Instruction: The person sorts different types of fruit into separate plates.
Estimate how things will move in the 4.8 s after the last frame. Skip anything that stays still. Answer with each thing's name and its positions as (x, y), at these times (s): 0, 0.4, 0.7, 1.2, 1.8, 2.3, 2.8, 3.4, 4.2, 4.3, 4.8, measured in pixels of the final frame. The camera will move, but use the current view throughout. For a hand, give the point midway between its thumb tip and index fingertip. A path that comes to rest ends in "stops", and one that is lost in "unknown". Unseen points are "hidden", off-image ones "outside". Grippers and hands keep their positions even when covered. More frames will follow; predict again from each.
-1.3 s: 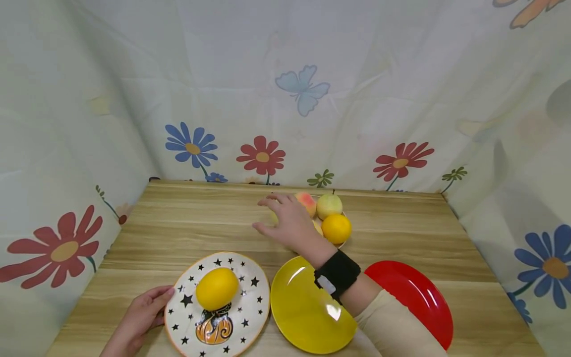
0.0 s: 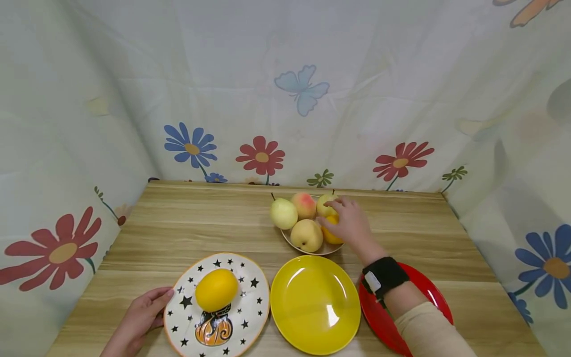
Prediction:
yellow lemon: (335, 229) (334, 228) (333, 228) (334, 227) (334, 226) (334, 225) (334, 223) (334, 217) (306, 221) (302, 224) (276, 248)
right hand: (325, 211) (323, 216) (324, 218) (324, 220) (325, 220) (326, 220) (327, 218) (326, 213) (300, 220) (295, 223) (270, 245)

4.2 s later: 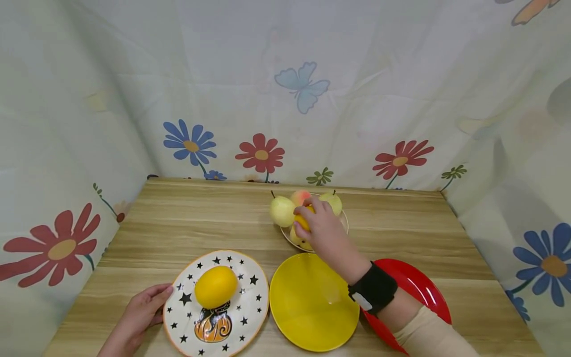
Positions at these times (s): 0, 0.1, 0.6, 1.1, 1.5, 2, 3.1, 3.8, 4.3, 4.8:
yellow lemon: (306, 219) (302, 222) (276, 245) (254, 272) (246, 285) (240, 293) (239, 295) (239, 296) (237, 319) (237, 319)
right hand: (299, 218) (295, 221) (269, 243) (245, 271) (237, 286) (231, 293) (228, 300) (228, 301) (226, 293) (257, 243)

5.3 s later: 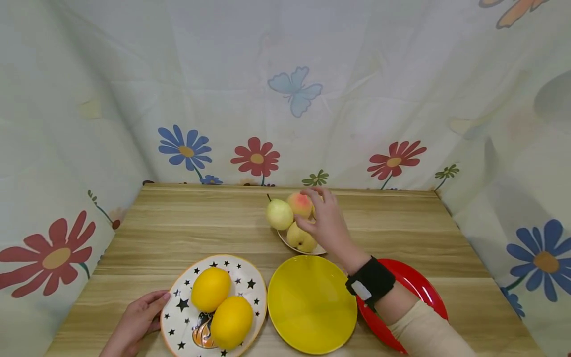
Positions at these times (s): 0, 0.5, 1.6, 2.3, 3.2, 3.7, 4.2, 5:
green pear: (324, 208) (324, 208) (324, 208) (323, 207) (323, 207) (324, 208) (326, 209) (335, 213)
right hand: (302, 205) (324, 191) (322, 195) (315, 203) (317, 207) (318, 207) (320, 208) (330, 213)

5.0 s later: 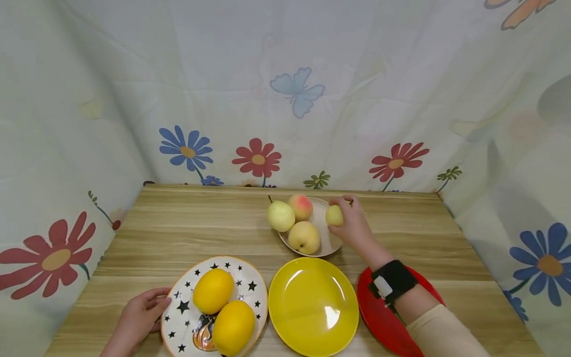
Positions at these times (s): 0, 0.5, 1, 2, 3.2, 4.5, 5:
green pear: (337, 215) (333, 236) (319, 263) (310, 278) stops
right hand: (332, 215) (328, 236) (314, 262) (304, 280) (305, 279) (306, 258) (302, 221)

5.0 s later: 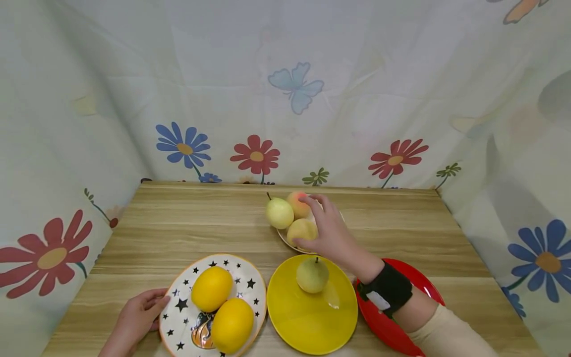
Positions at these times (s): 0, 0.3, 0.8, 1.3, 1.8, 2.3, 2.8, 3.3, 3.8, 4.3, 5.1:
green pear: (279, 213) (279, 213) (279, 213) (279, 213) (279, 213) (278, 213) (280, 214) (279, 215) (279, 215) (277, 217) (276, 241)
right hand: (300, 219) (292, 203) (281, 187) (274, 188) (270, 198) (268, 205) (274, 216) (275, 216) (274, 216) (272, 219) (272, 244)

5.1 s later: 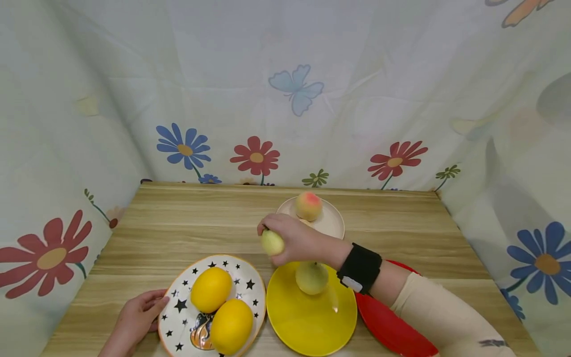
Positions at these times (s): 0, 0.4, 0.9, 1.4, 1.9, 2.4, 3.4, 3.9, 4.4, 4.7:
green pear: (276, 242) (276, 270) (286, 292) (289, 310) (289, 312) (290, 313) (288, 312) (288, 315) (291, 311) (291, 311)
right hand: (271, 245) (272, 271) (282, 293) (284, 313) (283, 315) (280, 317) (278, 318) (279, 325) (295, 315) (327, 283)

